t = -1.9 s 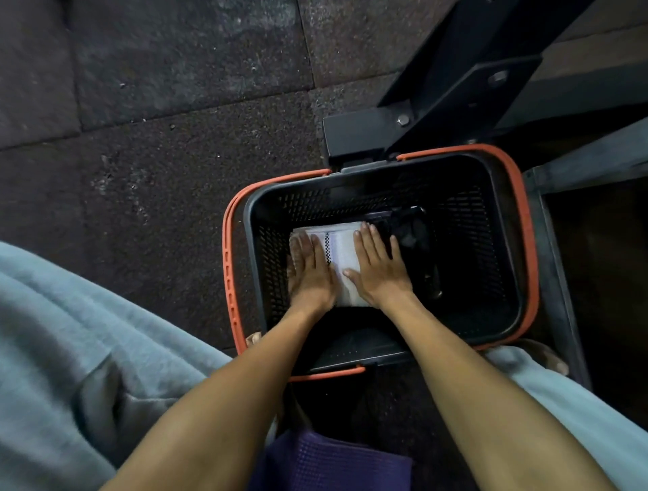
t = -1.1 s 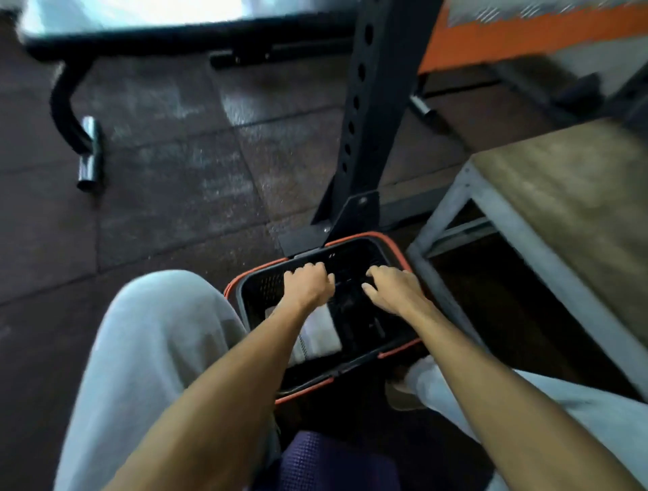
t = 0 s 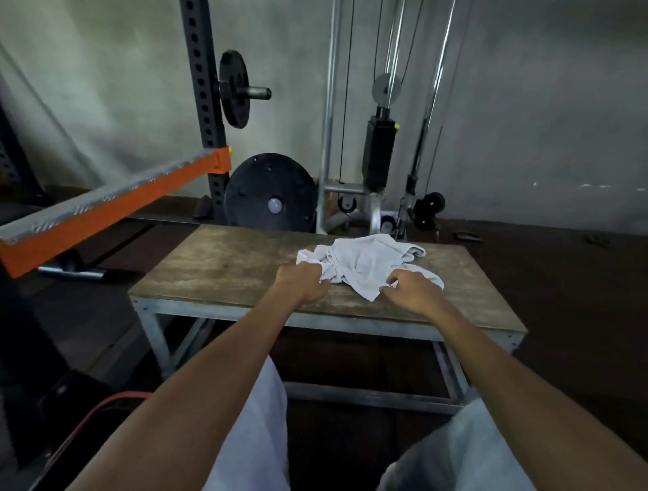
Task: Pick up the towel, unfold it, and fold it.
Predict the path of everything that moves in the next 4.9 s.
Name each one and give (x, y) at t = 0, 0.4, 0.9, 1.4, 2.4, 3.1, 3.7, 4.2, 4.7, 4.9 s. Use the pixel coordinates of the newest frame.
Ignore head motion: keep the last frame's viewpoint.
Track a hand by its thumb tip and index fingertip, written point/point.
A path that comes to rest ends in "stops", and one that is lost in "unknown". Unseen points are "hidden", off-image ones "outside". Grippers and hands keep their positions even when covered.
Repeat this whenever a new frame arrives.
white towel with checkered stripe: (367, 261) (367, 261) (367, 255) (376, 219) (381, 174) (371, 164) (406, 216) (422, 225) (409, 228) (400, 226)
left hand: (327, 278)/(317, 276) (339, 286)/(334, 291) (353, 279)/(353, 277) (341, 208)/(339, 212) (297, 69)/(298, 75) outside (396, 108)/(394, 93) (422, 116)/(427, 110) (423, 129)/(423, 125) (397, 161)/(391, 166)
right hand: (382, 287)/(387, 285) (369, 294)/(372, 290) (367, 282)/(370, 282) (412, 190)/(412, 193) (490, 62)/(475, 73) outside (437, 63)/(432, 66) (439, 99)/(431, 100) (456, 83)/(450, 85) (469, 73)/(464, 73)

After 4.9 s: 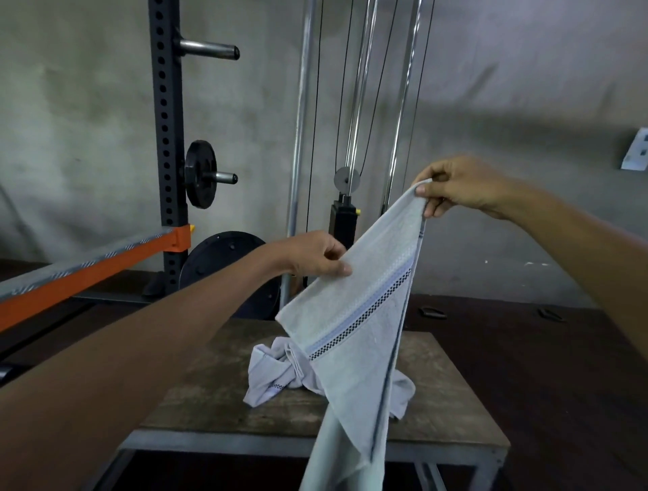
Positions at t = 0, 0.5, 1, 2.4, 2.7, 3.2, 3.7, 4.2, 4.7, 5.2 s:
white towel with checkered stripe: (362, 339) (346, 323) (303, 302) (292, 385) (295, 386) (297, 373) (296, 376) (296, 372) (303, 314) (312, 328)
left hand: (356, 271)/(349, 275) (264, 209)/(261, 213) (239, 191)/(239, 199) (208, 426)/(202, 426) (230, 378)/(225, 381) (247, 325)/(246, 328) (254, 326)/(255, 327) (251, 323)/(252, 324) (248, 259)/(248, 261) (243, 256)/(245, 255)
right hand: (419, 191)/(414, 191) (431, 175)/(430, 174) (420, 197)/(416, 199) (395, 407)/(397, 405) (372, 367)/(373, 370) (338, 322)/(337, 325) (332, 335)/(331, 334) (335, 326)/(333, 326) (368, 260)/(364, 265) (387, 271)/(383, 278)

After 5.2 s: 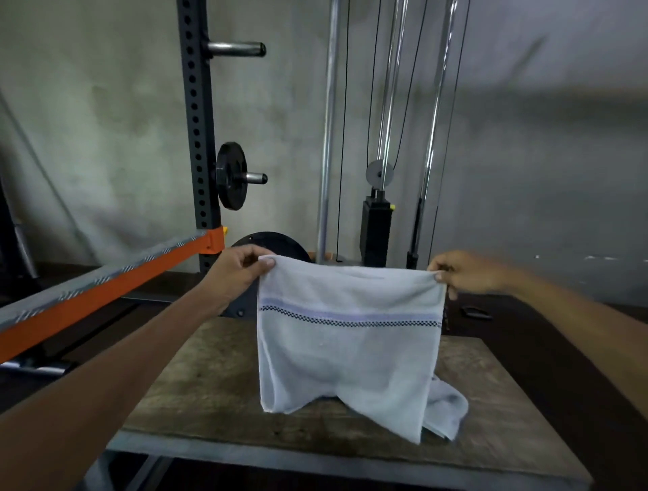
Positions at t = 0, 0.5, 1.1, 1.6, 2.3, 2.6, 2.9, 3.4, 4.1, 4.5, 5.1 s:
white towel with checkered stripe: (350, 339) (356, 356) (358, 363) (371, 370) (354, 323) (360, 341) (358, 328) (347, 409) (351, 413) (350, 411) (345, 377)
left hand: (273, 260)/(275, 259) (282, 273)/(285, 272) (278, 295)/(282, 285) (283, 305)/(280, 300) (275, 257)/(272, 254) (280, 274)/(282, 279) (285, 262)/(286, 263) (261, 452)/(264, 447) (283, 382)/(282, 384) (288, 381)/(286, 382) (280, 353)/(282, 347)
right hand: (435, 273)/(431, 282) (436, 280)/(431, 290) (445, 281)/(440, 290) (458, 280)/(453, 290) (461, 244)/(455, 248) (459, 275)/(453, 278) (444, 268)/(438, 265) (453, 437)/(448, 439) (418, 379)/(414, 380) (407, 376)/(405, 377) (417, 349)/(411, 347)

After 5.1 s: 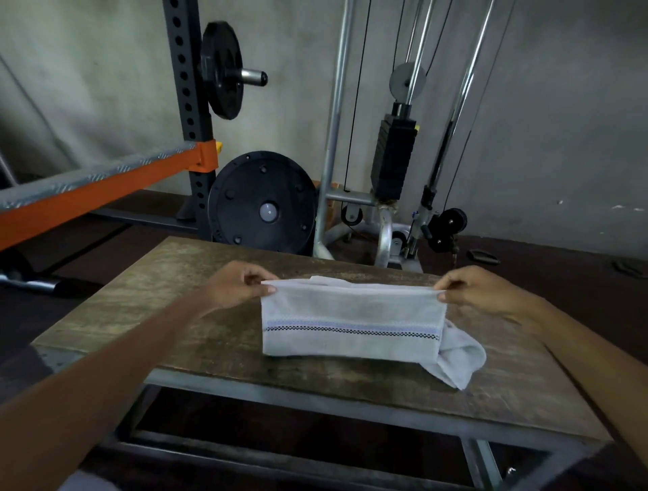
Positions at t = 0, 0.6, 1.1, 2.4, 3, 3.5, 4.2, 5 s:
white towel with checkered stripe: (352, 321) (364, 264) (356, 305) (331, 359) (329, 356) (321, 355) (372, 351) (378, 358)
left hand: (276, 289)/(278, 282) (251, 206)/(241, 205) (266, 256)/(271, 247) (311, 354)/(303, 325) (216, 358)/(207, 352) (250, 364)/(243, 372) (397, 386)/(399, 372) (341, 392)/(335, 365)
right hand: (442, 295)/(435, 292) (501, 221)/(492, 221) (461, 269)/(454, 270) (336, 350)/(345, 326) (314, 324)/(325, 305) (275, 318)/(268, 319) (388, 319)/(390, 312) (384, 327)/(381, 313)

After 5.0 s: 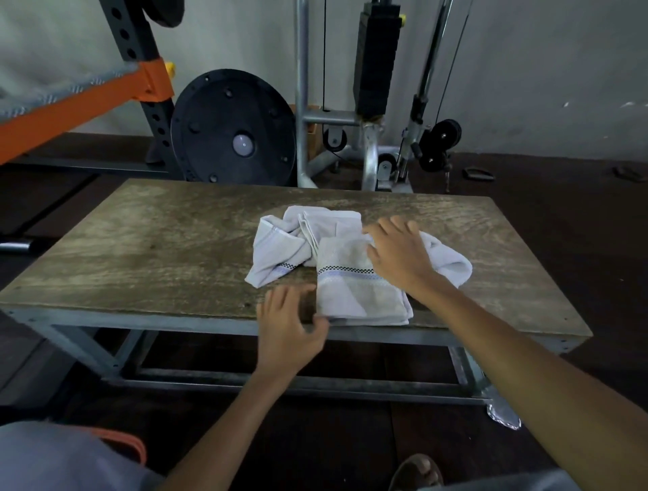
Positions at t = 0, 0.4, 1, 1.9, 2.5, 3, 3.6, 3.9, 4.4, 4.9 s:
white towel with checkered stripe: (361, 281) (357, 279) (356, 278) (355, 277) (355, 278) (359, 284) (329, 288) (326, 297) stops
left hand: (319, 317)/(313, 292) (336, 315)/(318, 301) (331, 301)/(314, 292) (320, 317)/(312, 302) (325, 287)/(323, 258) (335, 246)/(326, 250) (299, 285)/(295, 280) (299, 298)/(288, 294) (298, 329)/(298, 317) (291, 328)/(282, 345)
right hand: (364, 249)/(362, 235) (336, 286)/(336, 260) (340, 283)/(336, 259) (340, 282)/(337, 260) (340, 282)/(336, 258) (376, 252)/(382, 250) (310, 242)/(311, 224) (316, 289)/(333, 262) (323, 282)/(327, 258) (323, 282)/(324, 256)

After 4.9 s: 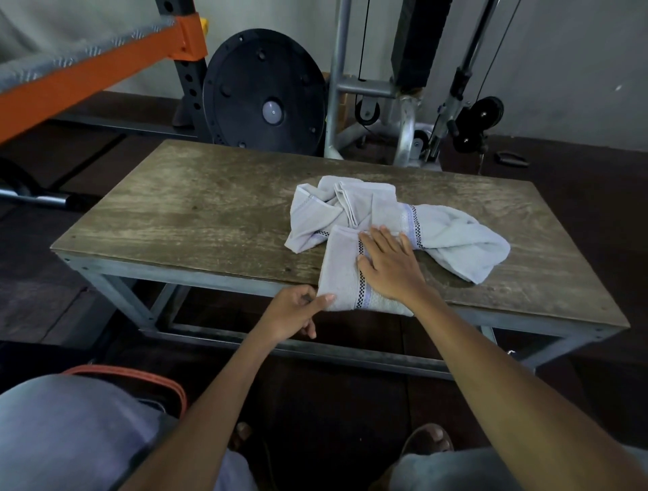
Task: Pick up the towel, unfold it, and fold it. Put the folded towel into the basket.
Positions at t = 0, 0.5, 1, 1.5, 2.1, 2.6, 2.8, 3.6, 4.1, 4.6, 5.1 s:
white towel with checkered stripe: (364, 271) (367, 272) (364, 267) (365, 271) (357, 280) (360, 270) (359, 249) outside outside outside outside
left hand: (332, 295)/(322, 310) (343, 241)/(331, 239) (343, 220)/(336, 229) (344, 232)/(331, 231) (338, 234)/(327, 234) (334, 256)/(321, 231) (320, 231)/(304, 208) outside outside outside outside
right hand: (362, 254)/(363, 229) (404, 245)/(410, 229) (404, 235)/(406, 234) (397, 242)/(391, 236) (388, 251)/(392, 244) (387, 233)/(387, 233) (395, 211)/(395, 208) (53, 220)/(64, 201) outside outside outside

